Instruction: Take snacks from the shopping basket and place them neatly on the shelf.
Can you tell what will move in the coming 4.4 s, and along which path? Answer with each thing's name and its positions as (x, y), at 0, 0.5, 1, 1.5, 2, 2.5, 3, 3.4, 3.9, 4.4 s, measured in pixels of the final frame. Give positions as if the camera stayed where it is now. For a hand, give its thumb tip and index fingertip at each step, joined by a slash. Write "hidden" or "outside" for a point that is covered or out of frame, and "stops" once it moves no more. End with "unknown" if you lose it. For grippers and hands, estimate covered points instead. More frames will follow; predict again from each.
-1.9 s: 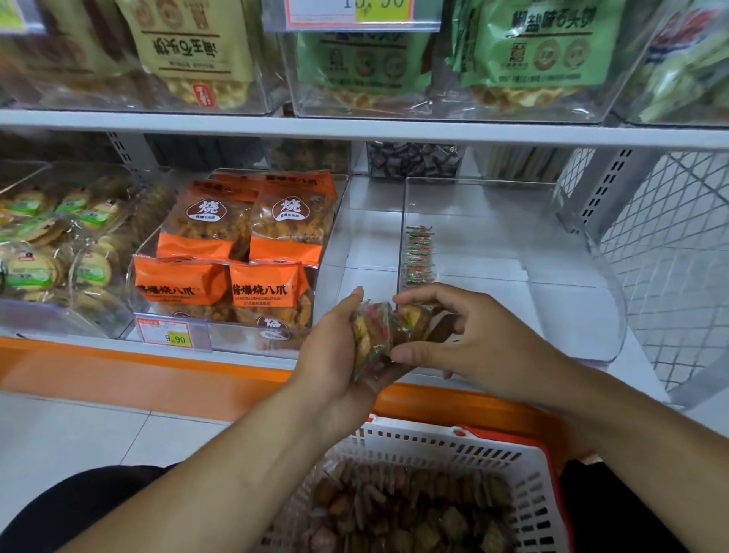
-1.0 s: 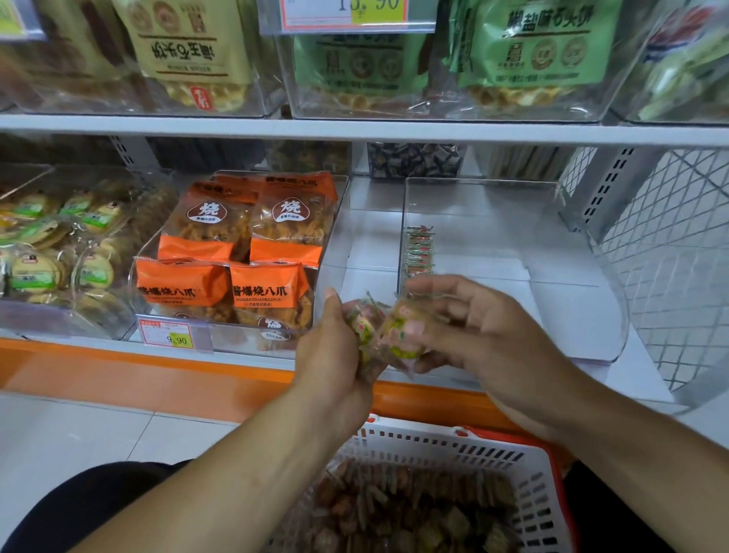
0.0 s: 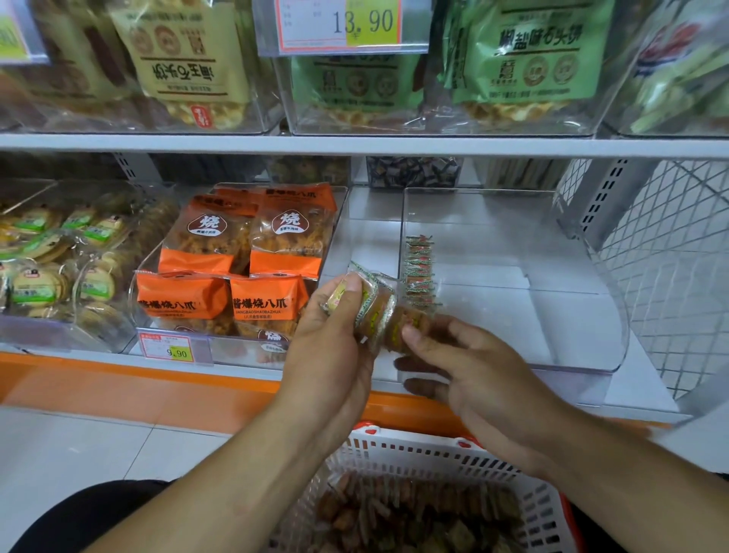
small wrapped brown snack: (404, 325) (450, 314) (422, 323) hidden hidden hidden hidden hidden hidden hidden
small wrapped brown snack: (359, 301) (356, 315) (364, 324) (399, 322) (425, 316) (422, 335) stops
left hand: (355, 277)/(369, 275) (357, 290)/(363, 287) (353, 301)/(363, 299) (384, 303)/(390, 292) (394, 305)/(412, 287) (417, 326)/(403, 303) (425, 320)/(400, 297) (428, 323)/(403, 299) (436, 321)/(408, 304) (416, 334)/(404, 306)
right hand: (409, 335)/(395, 325) (439, 338)/(447, 302) (433, 345)/(417, 327) (403, 338)/(407, 301) (436, 328)/(426, 302) (438, 348)/(424, 337) (440, 353)/(418, 341) (438, 332)/(431, 333) (447, 332)/(425, 337) (418, 338)/(423, 318)

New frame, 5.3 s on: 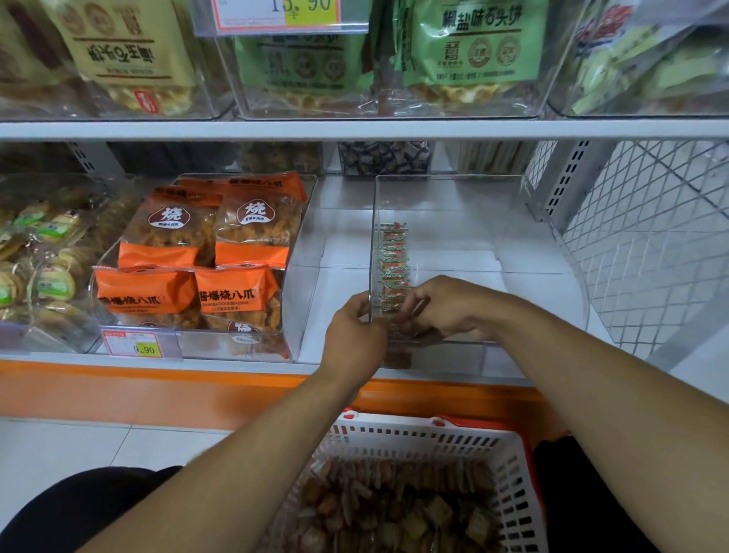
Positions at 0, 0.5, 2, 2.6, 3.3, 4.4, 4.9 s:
wrapped snack with yellow label: hidden hidden hidden hidden hidden (418, 374) (398, 310)
wrapped olive-brown snack: hidden hidden hidden hidden hidden (364, 380) (373, 365)
left hand: (378, 313)/(377, 286) (382, 311)/(379, 286) (377, 510)/(376, 470) (360, 527)/(381, 464) (383, 502)/(380, 486) (375, 334)/(405, 326) (372, 317)/(403, 325)
right hand: (411, 330)/(399, 324) (426, 308)/(419, 297) (410, 500)/(395, 460) (407, 512)/(387, 458) (395, 496)/(378, 480) (400, 342)/(386, 321) (396, 306)/(393, 264)

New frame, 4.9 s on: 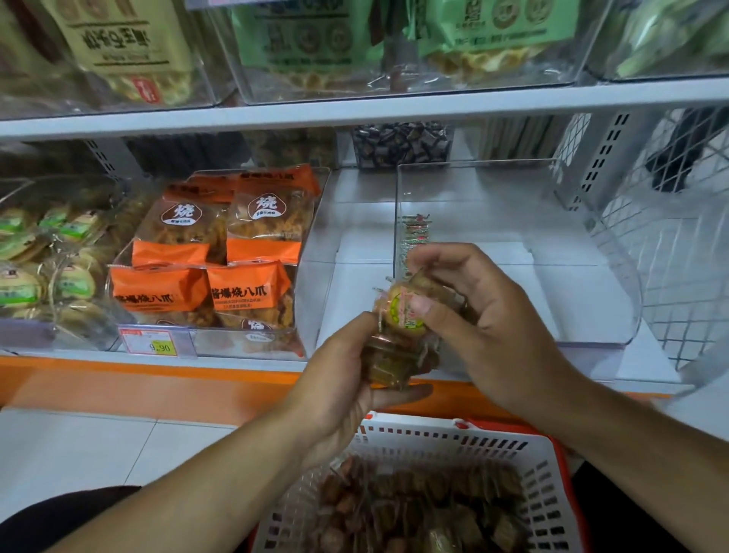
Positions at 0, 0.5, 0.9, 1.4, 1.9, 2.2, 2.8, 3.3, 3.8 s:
wrapped snack with yellow label: (412, 308) (420, 279) (449, 294) (487, 211) (452, 233) (446, 233) (446, 218) stops
wrapped orange-brown snack: (393, 336) (382, 300) (391, 299) (431, 255) (465, 270) (465, 265) (477, 251) (500, 214) (446, 250)
wrapped olive-brown snack: (390, 365) (381, 351) (389, 351) (408, 287) (443, 273) (444, 270) (453, 259) (440, 295) (430, 310)
left hand: (387, 314)/(422, 322) (389, 301)/(402, 306) (398, 301)/(405, 308) (436, 256)/(442, 247) (473, 257)/(467, 269) (471, 253)/(464, 256) (477, 243)/(480, 237) (423, 256)/(454, 257) (421, 255)/(446, 256)
right hand: (413, 303)/(409, 257) (435, 272)/(421, 260) (450, 286)/(419, 280) (465, 229)/(461, 208) (447, 250)/(446, 232) (450, 243)/(464, 219) (463, 198)/(462, 202) (490, 231)/(498, 198) (450, 269)/(448, 249)

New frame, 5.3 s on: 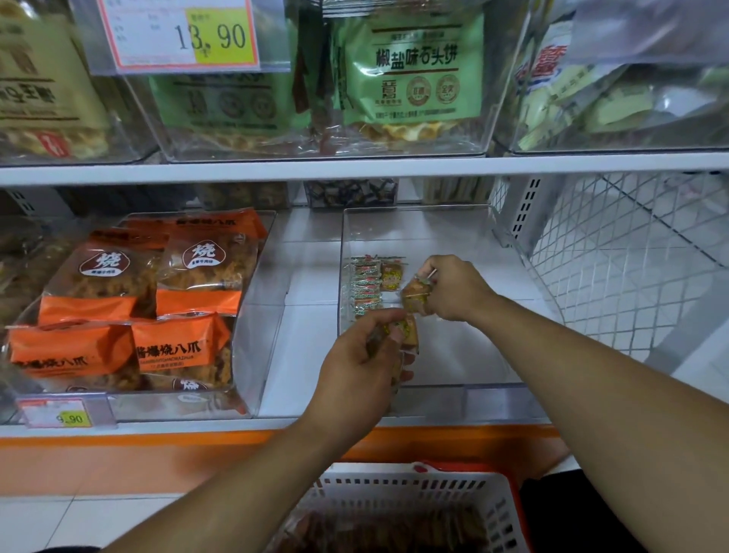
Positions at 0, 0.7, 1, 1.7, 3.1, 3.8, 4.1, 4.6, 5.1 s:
wrapped orange-brown snack: (417, 294) (396, 288) (392, 287) hidden (394, 282) stops
wrapped olive-brown snack: (401, 337) (400, 333) (401, 334) (395, 318) (416, 306) (396, 300) stops
left hand: (395, 329)/(410, 312) (392, 329)/(410, 314) (391, 329)/(410, 315) (391, 319)/(368, 266) (445, 400)/(421, 323) (423, 402)/(415, 350) (418, 401)/(416, 348) (363, 499)/(362, 489) outside
right hand: (421, 316)/(419, 285) (407, 289)/(413, 265) (400, 288)/(390, 263) (393, 289)/(387, 294) (419, 311)/(412, 301) (394, 298)/(398, 264) (399, 302)/(401, 265) (382, 432)/(370, 444) outside/(390, 552)

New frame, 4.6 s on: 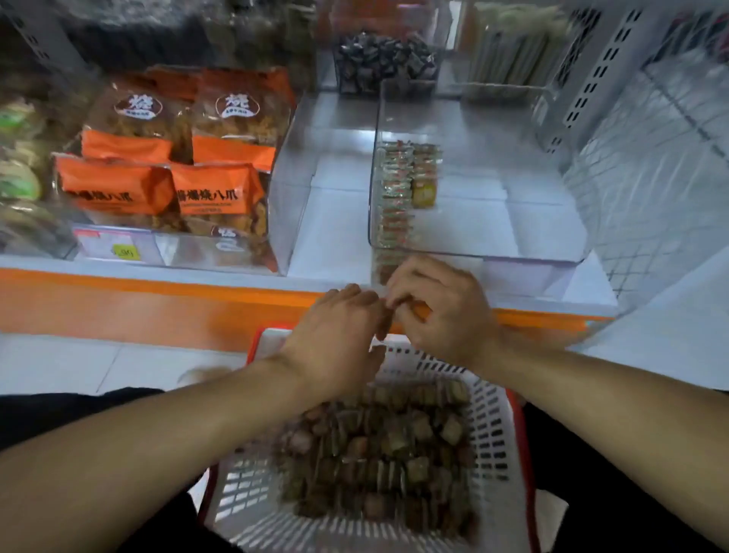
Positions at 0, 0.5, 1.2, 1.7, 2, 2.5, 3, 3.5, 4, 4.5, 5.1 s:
wrapped snack with yellow label: hidden hidden hidden hidden (380, 346) (394, 202) (427, 161) (458, 135) (429, 181) (378, 200) (409, 211)
small wrapped brown snack: hidden hidden hidden hidden (393, 402) (390, 267) (399, 252) (398, 241) (390, 234) (369, 245) (370, 240)
wrapped orange snack: hidden hidden hidden hidden hidden (366, 238) (379, 205) (380, 192) (373, 186) (356, 194) (368, 174)
left hand: (380, 345)/(381, 335) (355, 480)/(362, 443) (368, 462)/(372, 431) (367, 428)/(371, 422) (391, 359)/(414, 383) (368, 189)/(421, 214) (378, 150)/(433, 190) (371, 153)/(419, 188) (372, 153)/(419, 184) (361, 148)/(408, 191) (390, 169)/(402, 203)
right hand: (404, 290)/(393, 298) (408, 461)/(389, 411) (382, 439)/(387, 440) (392, 446)/(384, 435) (372, 366)/(358, 349) (363, 209)/(364, 166) (387, 147)/(372, 158) (454, 111)/(424, 123) (415, 185)/(423, 163) (406, 231)/(400, 202) (414, 228)/(412, 177)

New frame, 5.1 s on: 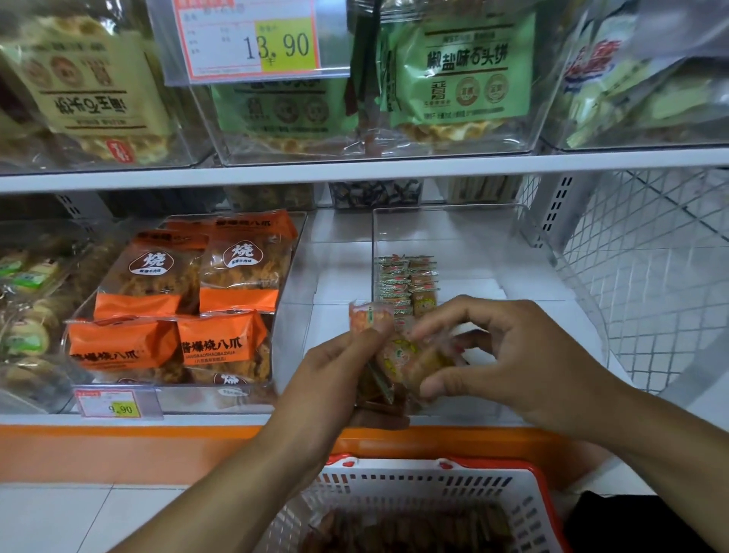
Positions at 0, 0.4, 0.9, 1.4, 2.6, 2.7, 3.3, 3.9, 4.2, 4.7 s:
wrapped snack with yellow label: (415, 363) (426, 371) (430, 314) (426, 312) hidden hidden (424, 293) (424, 293) (424, 293) hidden
small wrapped brown snack: (378, 390) (394, 400) (410, 379) (404, 373) (391, 308) (392, 307) (436, 330) (431, 330) (429, 330) hidden
wrapped orange snack: (369, 322) (384, 327) (401, 326) (392, 320) (393, 348) (390, 350) (382, 350) (389, 335) (384, 325) (396, 320)
left hand: (391, 320)/(406, 343) (385, 321)/(416, 348) (401, 313)/(429, 347) (387, 312)/(418, 334) (388, 331)/(379, 290) (395, 329)/(374, 284) (414, 382)/(401, 324) (396, 331)/(382, 316) (394, 343)/(382, 314) (373, 345)/(375, 348)
right hand: (423, 393)/(413, 333) (431, 403)/(409, 358) (447, 334)/(435, 310) (428, 314)/(441, 276) (425, 302)/(399, 294) (417, 297)/(402, 289) (452, 354)/(412, 317) (441, 333)/(433, 307) (429, 337)/(433, 298) (409, 343)/(392, 311)

